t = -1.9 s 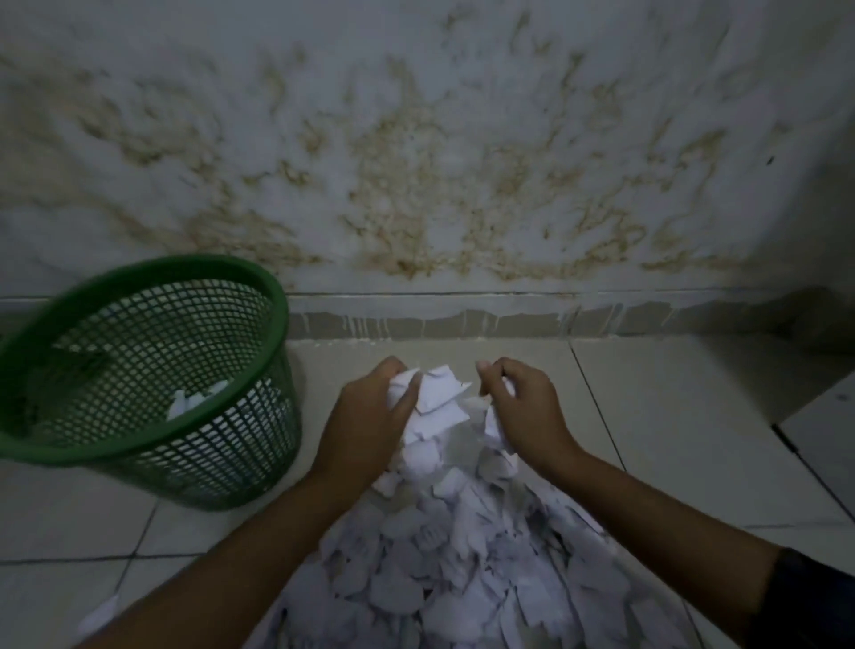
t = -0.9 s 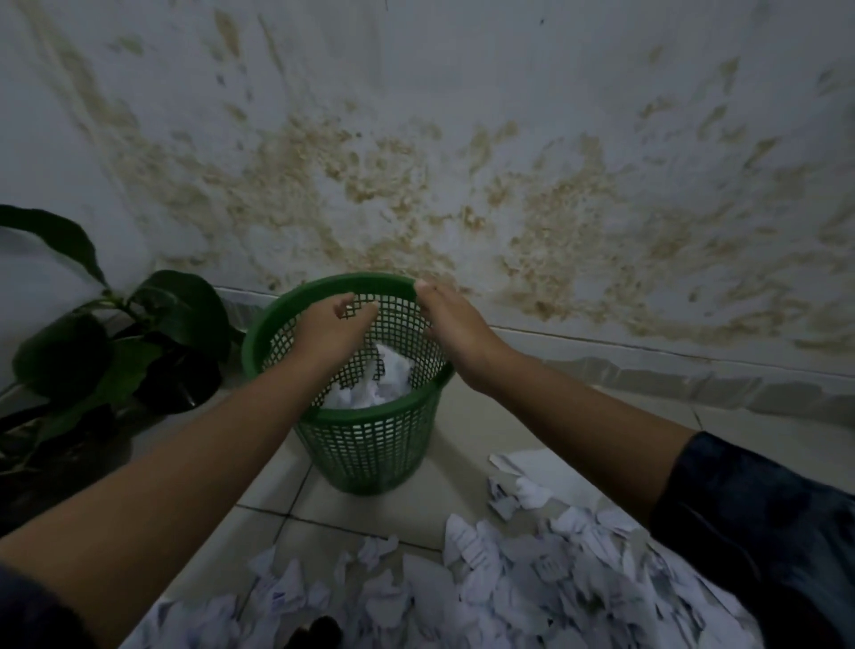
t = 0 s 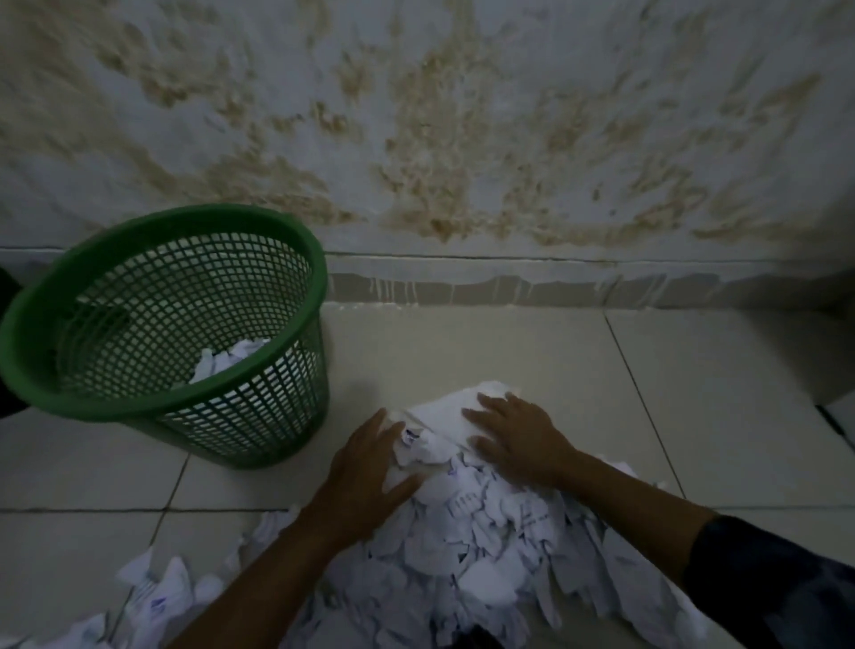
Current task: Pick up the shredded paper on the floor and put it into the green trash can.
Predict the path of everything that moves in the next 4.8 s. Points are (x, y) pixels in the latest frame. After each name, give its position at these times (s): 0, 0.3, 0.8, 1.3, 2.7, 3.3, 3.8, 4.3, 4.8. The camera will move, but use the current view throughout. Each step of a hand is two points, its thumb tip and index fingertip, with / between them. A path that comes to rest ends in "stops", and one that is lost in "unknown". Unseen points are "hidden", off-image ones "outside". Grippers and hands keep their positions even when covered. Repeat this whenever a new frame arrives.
pile of shredded paper: (461, 522) (481, 533) (470, 572) (465, 558) (465, 558) (465, 558) (401, 605) (514, 575) (535, 571)
handful of paper scraps: hidden hidden (452, 484) (397, 313) (227, 346) stops
left hand: (421, 482)/(403, 416) (447, 537)/(419, 441) (431, 471)/(419, 477) (351, 293)/(368, 316) (191, 187)/(230, 201) (336, 497)/(350, 490) (364, 524)/(361, 477) (491, 542)/(468, 469) (509, 578)/(474, 474)
right hand: (467, 433)/(466, 405) (497, 454)/(496, 420) (470, 455)/(475, 473) (459, 290)/(465, 346) (278, 228)/(260, 223) (425, 416)/(421, 372) (395, 522)/(382, 472) (631, 512)/(634, 485) (641, 498)/(657, 466)

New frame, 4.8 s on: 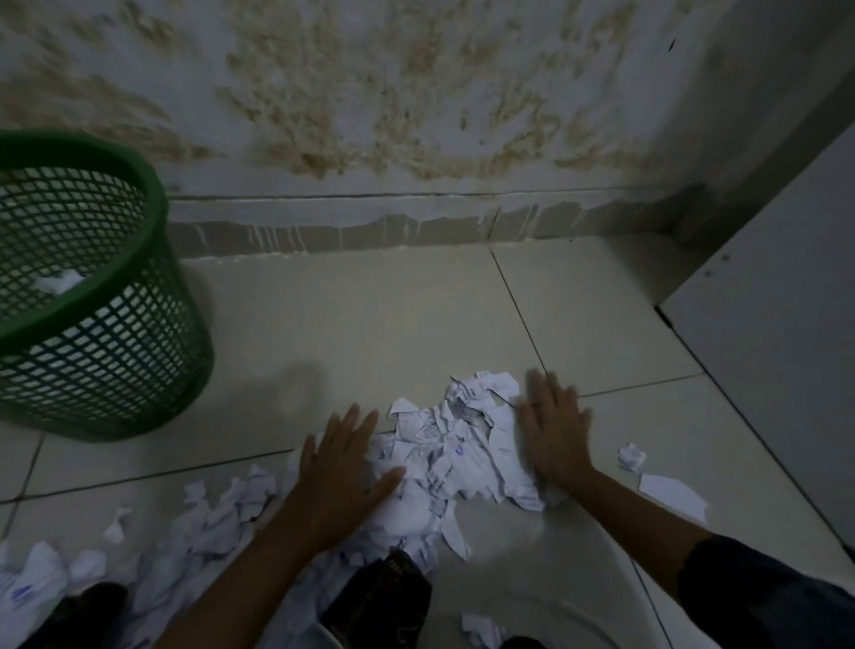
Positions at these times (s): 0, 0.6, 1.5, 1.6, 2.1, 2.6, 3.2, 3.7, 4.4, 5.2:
green mesh trash can: (83, 288) (83, 288) (83, 288) (83, 288) (83, 288) (83, 288) (83, 288) (42, 300) (134, 312) (170, 338)
pile of shredded paper: (434, 475) (404, 461) (377, 487) (364, 491) (351, 564) outside outside outside outside (357, 577)
handful of paper scraps: hidden hidden hidden hidden (361, 473) (284, 300) (19, 183) (224, 303) stops
left hand: (400, 477)/(373, 402) (517, 480)/(504, 445) (329, 446)/(300, 438) (322, 453)/(281, 420) (336, 491)/(335, 471) (155, 241)/(144, 285) outside outside outside/(5, 239) (335, 508)/(319, 440)
right hand: (520, 397)/(535, 372) (654, 479)/(643, 447) (410, 381)/(417, 350) (384, 381)/(385, 351) (357, 486)/(359, 481) (275, 260)/(306, 314) outside (129, 227)/(98, 196) (266, 259)/(246, 205) (379, 463)/(379, 418)

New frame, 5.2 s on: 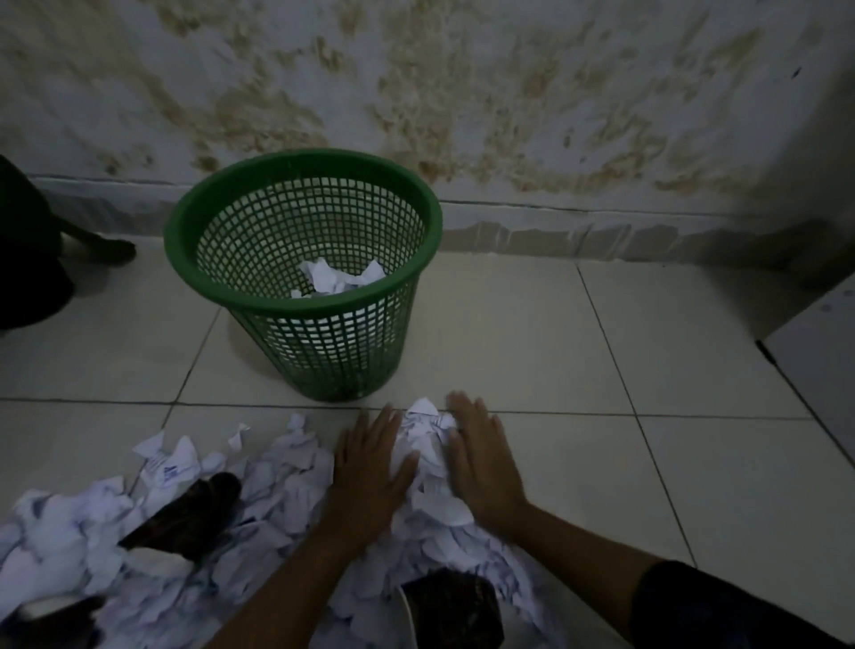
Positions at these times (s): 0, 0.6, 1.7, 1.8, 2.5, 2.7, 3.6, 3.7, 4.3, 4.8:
crushed dark paper cup: (184, 522) (184, 522) (184, 522) (184, 522) (184, 522) (184, 522) (184, 522) (184, 522) (184, 522) (142, 574)
pile of shredded paper: (425, 515) (343, 592) (327, 571) (327, 571) (327, 571) (327, 571) (318, 598) (323, 607) (333, 621) outside
handful of paper scraps: hidden hidden (356, 365) (351, 342) (355, 199) (335, 270) stops
left hand: (411, 455)/(399, 404) (335, 511)/(317, 484) (250, 315)/(239, 368) (230, 284)/(226, 340) (262, 141)/(275, 172) (265, 159)/(277, 214) (295, 446)/(285, 409) (297, 467)/(290, 432) (305, 497)/(287, 499) (215, 598)/(208, 507)
right hand: (453, 428)/(453, 395) (360, 471)/(360, 428) (392, 305)/(396, 354) (400, 265)/(399, 316) (399, 123)/(394, 151) (363, 145)/(366, 184) (304, 479)/(298, 439) (300, 500)/(299, 463) (348, 500)/(325, 492) (275, 547)/(277, 512)

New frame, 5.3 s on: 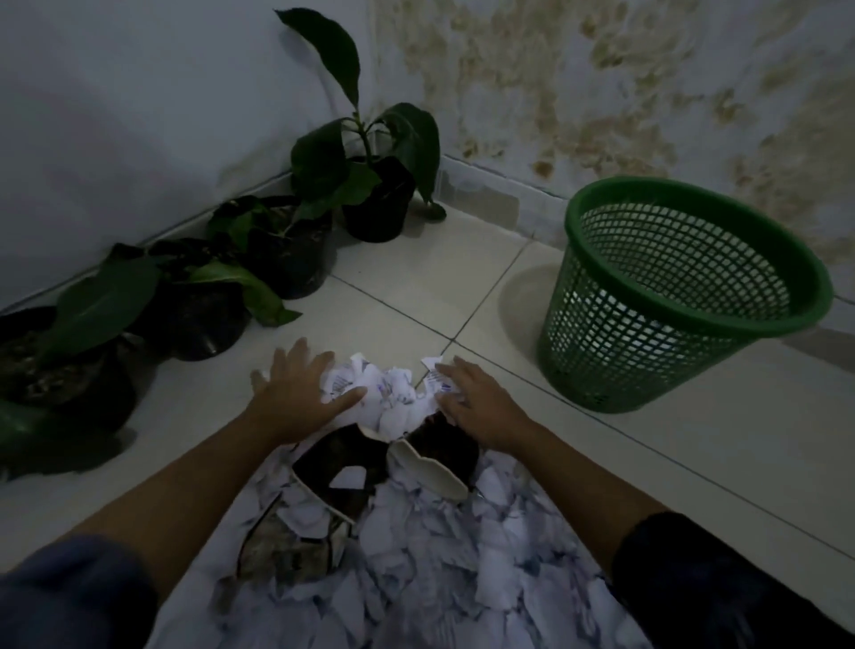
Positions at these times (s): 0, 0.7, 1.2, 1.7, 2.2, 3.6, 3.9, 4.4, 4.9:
green mesh trash can: (668, 292) (668, 292) (668, 292) (668, 292) (668, 292) (637, 302) (584, 327) (577, 324) (577, 324)
pile of shredded paper: (407, 529) (385, 580) (439, 568) (574, 595) (574, 595) (574, 595) (574, 595) (574, 595) (508, 648)
handful of paper scraps: hidden hidden hidden (440, 489) (482, 401) (563, 312) stops
left hand: (364, 393)/(328, 349) (398, 427)/(379, 429) (423, 387)/(416, 355) (439, 490)/(426, 499) (489, 365)/(467, 397) (574, 254)/(580, 233) (511, 254)/(523, 236) (462, 453)/(444, 414) (433, 469)/(440, 471)
right hand: (438, 392)/(438, 360) (462, 442)/(457, 446) (464, 426)/(461, 401) (437, 492)/(437, 502) (539, 392)/(541, 439) (752, 262)/(733, 257) (698, 293)/(684, 278) (584, 481)/(608, 457) (501, 502)/(482, 486)

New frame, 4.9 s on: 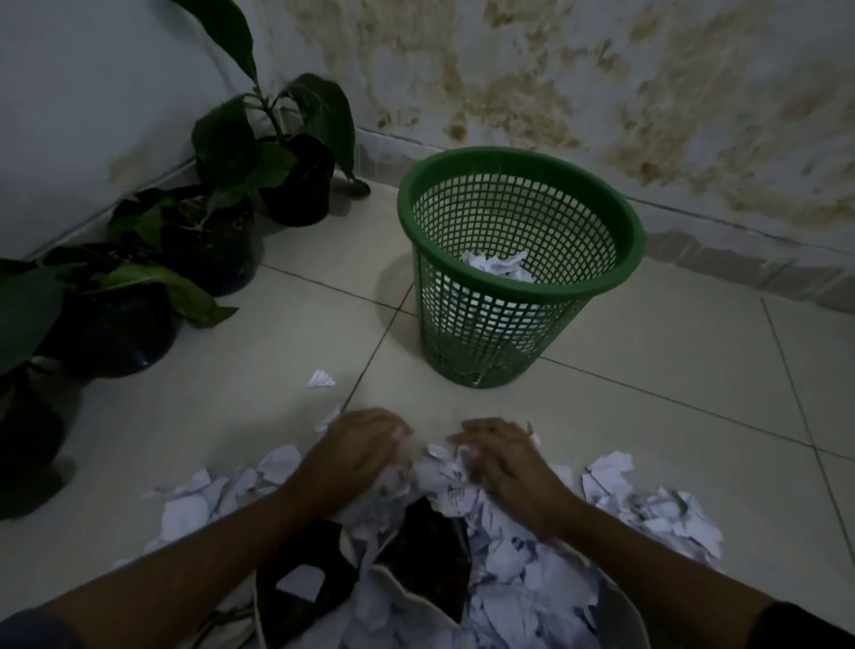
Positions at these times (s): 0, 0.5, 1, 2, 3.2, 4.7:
crushed dark paper cup with white scrap: (305, 579) (305, 579) (305, 579) (305, 579) (305, 579) (362, 566)
crushed dark paper cup: (427, 559) (427, 559) (427, 559) hidden hidden outside
pile of shredded paper: (494, 555) (493, 579) (502, 631) (595, 580) stops
handful of paper scraps: hidden hidden (461, 490) (520, 329) (501, 266) (501, 266)
left hand: (402, 426)/(408, 429) (388, 458)/(409, 426) (485, 497)/(461, 456) (523, 266)/(533, 305) (468, 158)/(486, 153) (385, 574)/(384, 518)
right hand: (469, 442)/(449, 435) (453, 460)/(433, 448) (475, 489)/(471, 468) (596, 266)/(565, 317) (522, 158)/(501, 167) outside/(408, 603)

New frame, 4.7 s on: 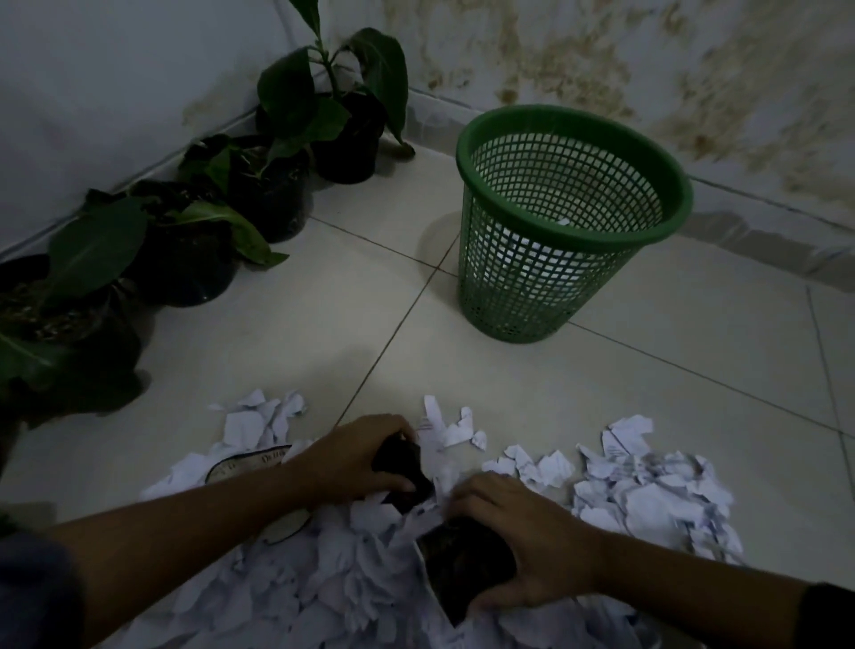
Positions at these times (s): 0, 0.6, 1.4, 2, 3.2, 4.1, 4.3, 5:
crushed dark paper cup with white scrap: (403, 471) (408, 340) (555, 76) (540, 205) stops
crushed dark paper cup: (465, 562) (503, 372) (589, 219) stops
pile of shredded paper: (381, 575) (381, 575) (381, 575) (381, 575) (381, 575) (381, 575) (381, 575) (553, 593)
handful of paper scraps: hidden hidden hidden hidden (598, 394) (630, 89) (545, 216) hidden
left hand: (420, 486)/(419, 444) (432, 311)/(432, 299) (565, 30)/(541, 13) (661, 336)/(676, 306) (580, 359)/(552, 381) (561, 117)/(548, 105) (534, 108)/(531, 90) (579, 566)/(602, 486)
right hand: (463, 594)/(439, 512) (508, 350)/(506, 339) (641, 175)/(664, 144) (681, 274)/(705, 241) (639, 352)/(649, 400) (670, 33)/(660, 77) (590, 138)/(590, 149) (642, 591)/(591, 519)

